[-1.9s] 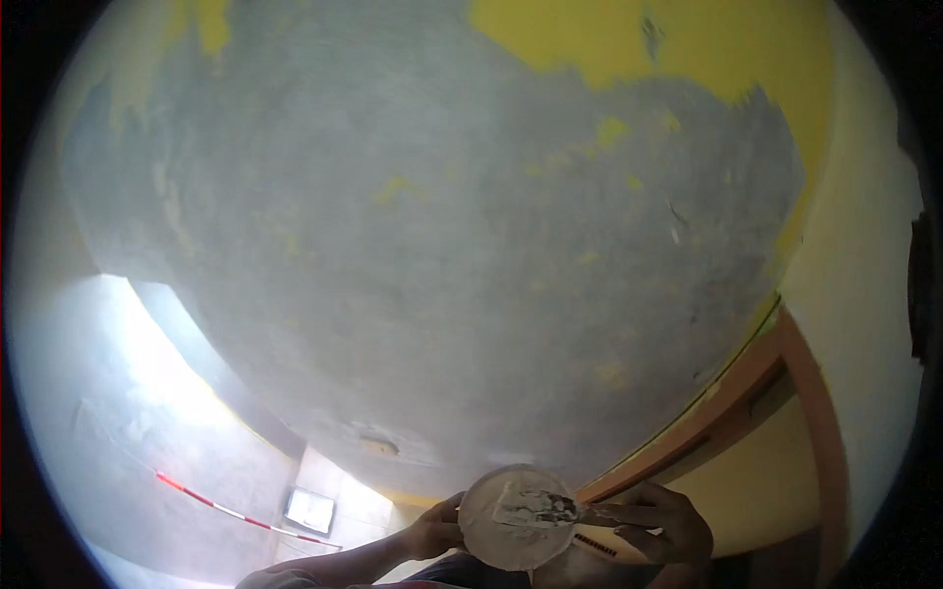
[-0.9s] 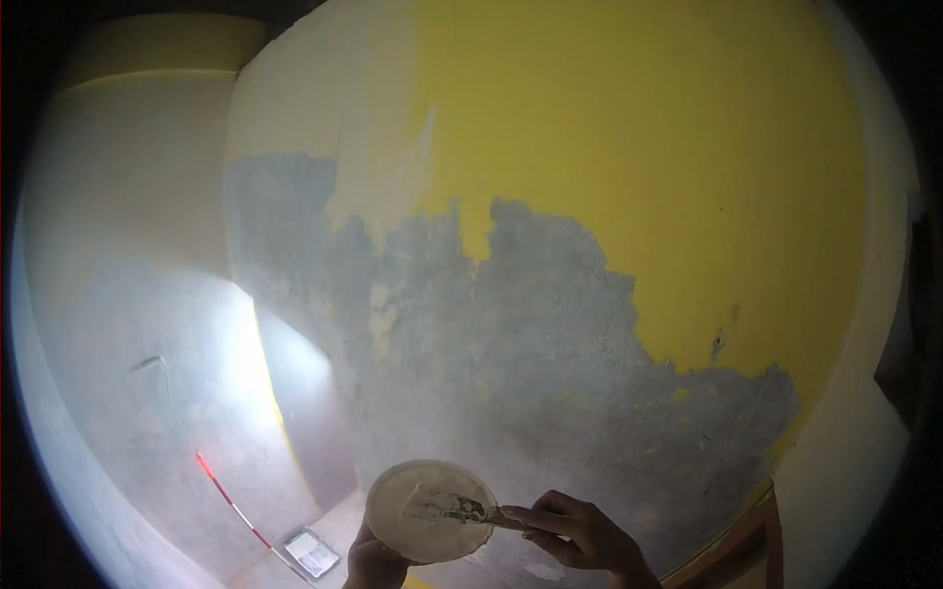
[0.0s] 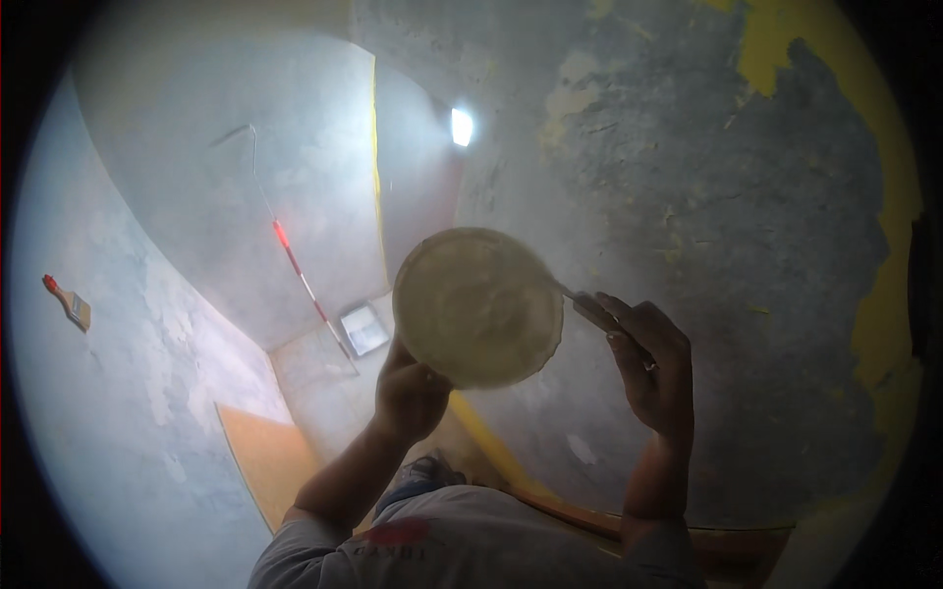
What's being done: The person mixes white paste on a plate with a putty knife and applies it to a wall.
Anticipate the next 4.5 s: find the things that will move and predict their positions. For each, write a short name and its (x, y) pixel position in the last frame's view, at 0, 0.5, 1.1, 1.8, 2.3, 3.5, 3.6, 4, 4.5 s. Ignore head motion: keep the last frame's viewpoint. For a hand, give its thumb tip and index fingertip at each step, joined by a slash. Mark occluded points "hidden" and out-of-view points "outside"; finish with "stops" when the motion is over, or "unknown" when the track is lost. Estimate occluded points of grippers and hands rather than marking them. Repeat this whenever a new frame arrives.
round tub of white paste: (477, 308) (473, 265) (453, 237) (456, 242) (451, 234) (429, 227) (427, 229) (419, 221) (440, 208)
putty knife with wooden handle: (579, 302) (567, 275) (599, 297) (610, 320) (575, 305) (554, 292) (555, 297) (602, 262) (586, 222)
left hand: (431, 373)/(439, 300) (424, 339)/(434, 268) (394, 300)/(410, 234) (392, 287)/(408, 224) (394, 276)/(411, 222) (366, 279)/(379, 211) (365, 280)/(377, 211) (366, 277)/(367, 201) (402, 255)/(384, 179)
right hand: (611, 333)/(605, 291) (614, 324)/(604, 279) (631, 341)/(626, 306) (641, 355)/(636, 326) (601, 355)/(600, 319) (602, 303)/(578, 315) (602, 306)/(579, 318) (647, 279)/(626, 280) (631, 231)/(615, 222)

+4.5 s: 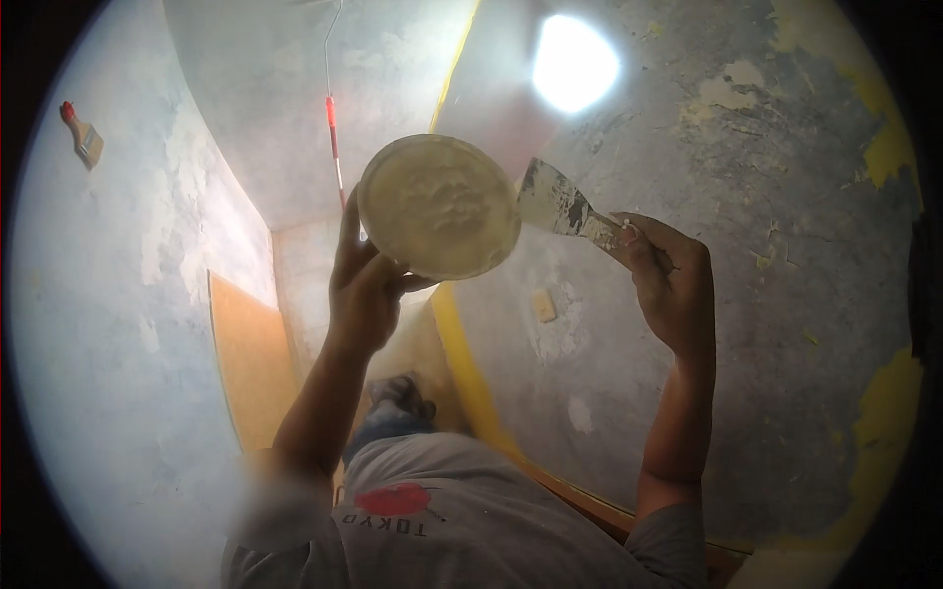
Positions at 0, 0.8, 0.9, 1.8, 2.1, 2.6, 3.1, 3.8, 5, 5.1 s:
round tub of white paste: (439, 208) (455, 217) (459, 219) (474, 236) (483, 241) (489, 236) (506, 246) (490, 218) (487, 266) (494, 282)
putty knife with wooden handle: (585, 221) (552, 254) (569, 238) (586, 261) (593, 260) (582, 277) (591, 239) (598, 264) (604, 270) (594, 266)
left hand: (401, 255)/(383, 179) (438, 265)/(387, 204) (443, 271)/(393, 204) (458, 300)/(402, 229) (459, 309)/(406, 229) (461, 311)/(407, 223) (472, 311)/(431, 219) (460, 291)/(418, 201) (428, 329)/(408, 230) (416, 332)/(416, 231)
right hand: (630, 230)/(614, 222) (598, 278)/(581, 274) (608, 275)/(595, 261) (646, 280)/(616, 272) (637, 294)/(621, 269) (642, 281)/(616, 285) (645, 270)/(631, 245) (643, 317)/(632, 284) (662, 263)/(638, 270) (653, 255)/(629, 263)

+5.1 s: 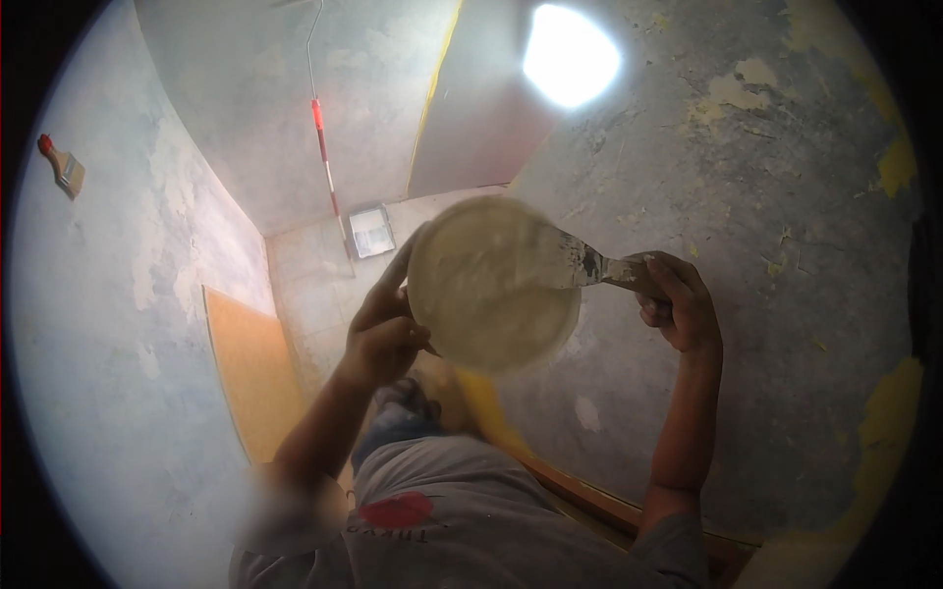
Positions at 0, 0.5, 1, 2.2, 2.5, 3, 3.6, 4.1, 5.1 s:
round tub of white paste: (494, 283) (503, 273) (500, 211) (517, 208) (516, 211) (502, 207) (510, 227) (510, 230) (503, 223)
putty knife with wooden handle: (594, 267) (574, 215) (538, 251) (555, 255) (574, 219) (581, 254) (582, 245) (568, 259) (594, 240)
left hand: (415, 332)/(416, 232) (446, 284)/(463, 205) (457, 250)/(453, 178) (484, 273)/(442, 175) (490, 289)/(428, 196) (476, 284)/(416, 197) (483, 302)/(421, 210) (481, 297)/(434, 210) (473, 294)/(424, 201)
right hand: (653, 255)/(629, 264) (609, 183)/(602, 191) (570, 301)/(548, 268) (597, 319)/(580, 280) (614, 297)/(602, 241) (629, 320)/(621, 279) (645, 261)/(619, 259) (621, 320)/(608, 279) (642, 272)/(620, 256)

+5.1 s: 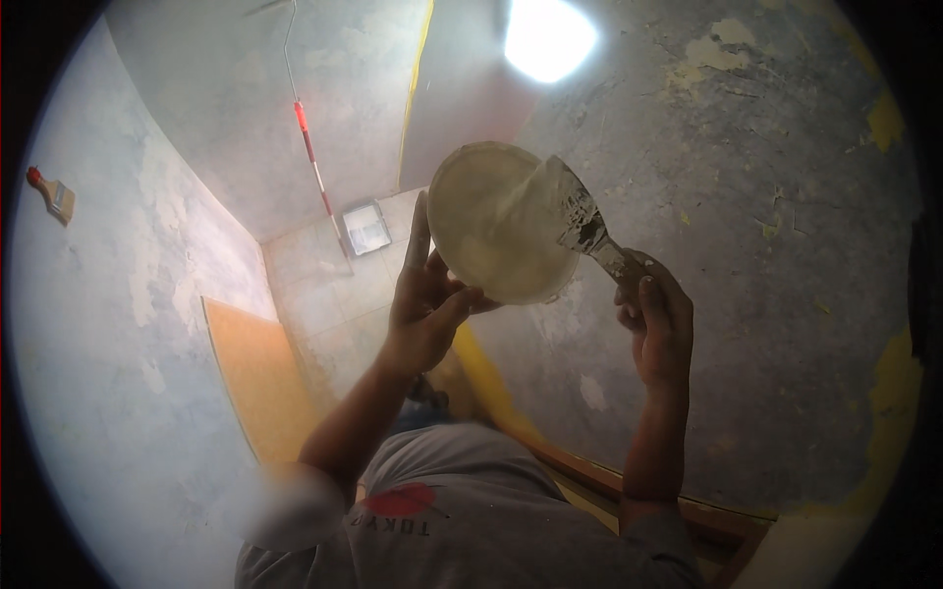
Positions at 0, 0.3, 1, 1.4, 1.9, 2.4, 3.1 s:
round tub of white paste: (504, 222) (501, 228) (493, 229) (492, 257) (496, 291) (509, 248) (494, 213)
putty knife with wooden handle: (595, 240) (573, 272) (574, 271) (599, 251) (576, 248) (567, 268) (562, 265)
left hand: (474, 294)/(425, 200) (479, 294)/(424, 207) (473, 301)/(416, 223) (435, 318)/(415, 230) (399, 288)/(453, 218) (447, 249)/(473, 195) (454, 260)/(437, 186)
right hand: (643, 272)/(621, 256) (607, 305)/(605, 273) (638, 280)/(613, 283) (662, 250)/(638, 256) (620, 222)/(602, 234) (602, 293)/(575, 268) (597, 325)/(588, 283)

